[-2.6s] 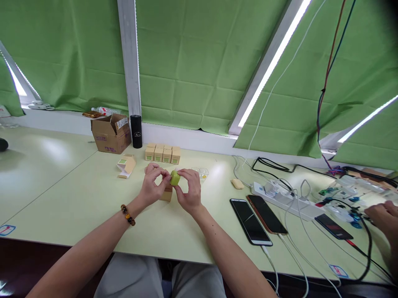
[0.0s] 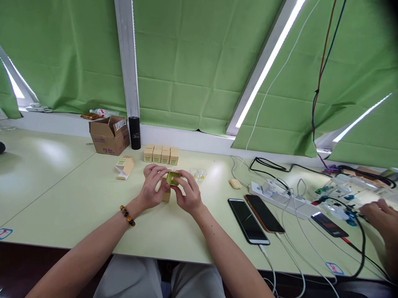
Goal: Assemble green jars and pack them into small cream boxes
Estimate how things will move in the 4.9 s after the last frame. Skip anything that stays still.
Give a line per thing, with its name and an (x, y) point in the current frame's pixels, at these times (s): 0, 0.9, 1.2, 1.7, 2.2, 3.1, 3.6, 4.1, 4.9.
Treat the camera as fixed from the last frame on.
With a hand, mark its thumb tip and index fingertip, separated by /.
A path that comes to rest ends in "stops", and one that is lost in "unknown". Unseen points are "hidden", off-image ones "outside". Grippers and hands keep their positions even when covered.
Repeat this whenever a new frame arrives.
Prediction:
green jar lid with loop: (173, 178) (174, 177) (176, 176) (175, 183) (161, 166) (157, 164) (161, 167) (167, 174) (169, 176)
left hand: (167, 183)/(171, 172) (168, 185)/(172, 171) (170, 186)/(173, 174) (175, 188)/(177, 173) (157, 166)/(162, 166) (151, 161)/(159, 166) (165, 175)/(160, 160) (171, 182)/(169, 167) (172, 184)/(170, 169)
right hand: (176, 186)/(172, 179) (176, 184)/(173, 179) (177, 181)/(177, 178) (183, 178)/(179, 189) (197, 172)/(196, 171) (188, 176)/(185, 174) (182, 169)/(183, 164) (177, 176)/(176, 172) (178, 177)/(176, 173)

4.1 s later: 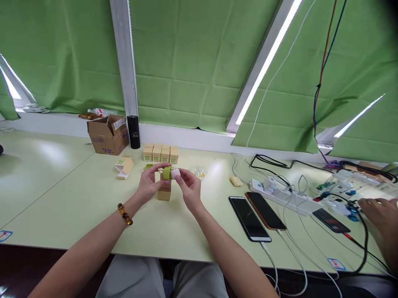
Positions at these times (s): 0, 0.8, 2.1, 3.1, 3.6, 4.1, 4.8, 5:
pale pink rounded insert: (175, 173) (176, 175) (174, 174) (171, 178) stops
left hand: (171, 181)/(169, 166) (172, 183)/(170, 168) (173, 181)/(170, 169) (164, 172)/(173, 173) (169, 178)/(174, 168) (168, 178)/(173, 171) (167, 178)/(172, 171) (171, 182)/(173, 171)
right hand: (176, 175)/(175, 170) (177, 176)/(175, 172) (174, 175)/(172, 173) (173, 183)/(171, 171) stops

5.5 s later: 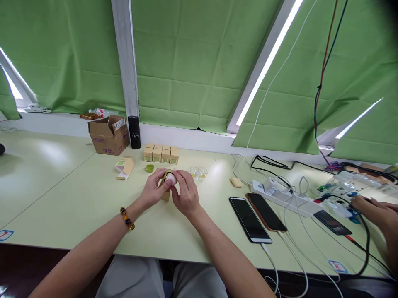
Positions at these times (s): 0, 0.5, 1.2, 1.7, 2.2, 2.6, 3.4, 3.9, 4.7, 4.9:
green jar lid with loop: (167, 175) (167, 175) (176, 179) (166, 171) (161, 167) (161, 167) (157, 166) stops
pale pink rounded insert: (171, 179) (171, 178) hidden hidden hidden hidden (161, 170) stops
clear jar with yellow label: (202, 173) (202, 173) (202, 173) (202, 174) (202, 175) (201, 166) (183, 172) (178, 176) (181, 173) (182, 171)
left hand: (171, 180)/(174, 174) (170, 178)/(173, 175) (167, 183)/(178, 173) (171, 176)/(167, 166) (163, 170)/(162, 165) (162, 170)/(161, 165) (155, 167)/(160, 170) (153, 167)/(158, 170) (153, 168)/(157, 166) (154, 169)/(158, 165)
right hand: (173, 184)/(172, 171) (173, 185)/(173, 171) (179, 176)/(183, 170) (196, 169)/(194, 168) (206, 179)/(204, 173) (204, 166)/(202, 165) (194, 167)/(187, 164) (174, 182)/(187, 164) (190, 170)/(186, 163) (192, 166)/(186, 162)

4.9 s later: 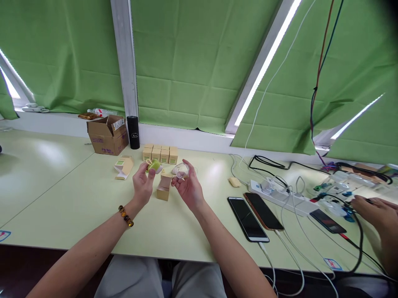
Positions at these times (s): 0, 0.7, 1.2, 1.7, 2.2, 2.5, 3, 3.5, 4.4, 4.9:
green jar lid with loop: (155, 166) (162, 170) (167, 174) (169, 175) (172, 175) (176, 174) (175, 174) (174, 172) stops
pale pink rounded insert: (159, 170) (165, 175) hidden hidden hidden hidden (174, 180) (172, 178) stops
clear jar with yellow label: (180, 171) (173, 180) (172, 182) (172, 182) (174, 182) (176, 179) (175, 179) (172, 177) stops
left hand: (153, 169)/(157, 165) (161, 173)/(163, 167) (168, 180)/(168, 171) (169, 180)/(169, 172) (169, 179)/(171, 172) (168, 180)/(169, 168) (168, 181)/(170, 170) (169, 181)/(169, 168) (170, 182)/(167, 167) (166, 180)/(166, 168)
right hand: (191, 166)/(184, 162) (183, 169)/(172, 179) (179, 172)/(172, 181) (179, 172)/(174, 182) (182, 171)/(174, 180) (188, 169)/(172, 178) (185, 172)/(172, 178) (173, 182)/(177, 168) (179, 178)/(180, 170) (180, 178)/(175, 168)

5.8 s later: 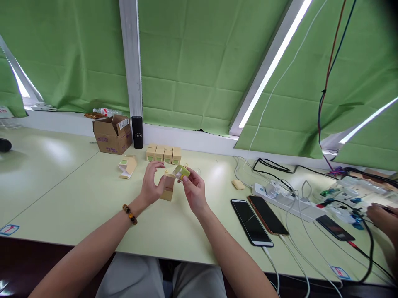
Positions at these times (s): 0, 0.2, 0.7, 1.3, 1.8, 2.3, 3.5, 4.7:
green jar lid with loop: (184, 172) (184, 172) (185, 170) (181, 172) (185, 170) (176, 180) (171, 186) hidden
clear jar with yellow label: (178, 172) (179, 172) (182, 172) (178, 175) (183, 174) (174, 184) hidden hidden
left hand: (166, 175)/(165, 168) (166, 175)/(167, 174) (165, 178)/(168, 178) (168, 182)/(173, 171) (163, 182)/(170, 168) (163, 183)/(170, 168) (164, 183)/(171, 169) (169, 184)/(168, 181)
right hand: (183, 176)/(184, 168) (182, 177)/(184, 168) (184, 176)/(188, 168) (179, 178)/(183, 171) (183, 176)/(187, 170) (178, 188)/(173, 175) (180, 178)/(177, 176) (175, 185)/(176, 177)

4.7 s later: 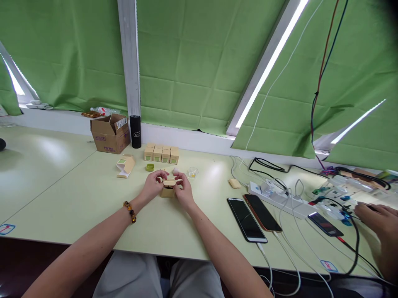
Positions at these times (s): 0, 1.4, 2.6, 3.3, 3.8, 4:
small cream box: (169, 189) (168, 190) (171, 185) (171, 182) (174, 172) (188, 155)
left hand: (167, 183)/(166, 180) (164, 186)/(164, 190) (157, 182)/(162, 180) (157, 181)/(159, 184) stops
right hand: (173, 184)/(174, 176) (174, 189)/(171, 190) (177, 188)/(181, 185) (177, 189)/(178, 172) (177, 177)/(175, 166) (190, 159)/(190, 149)

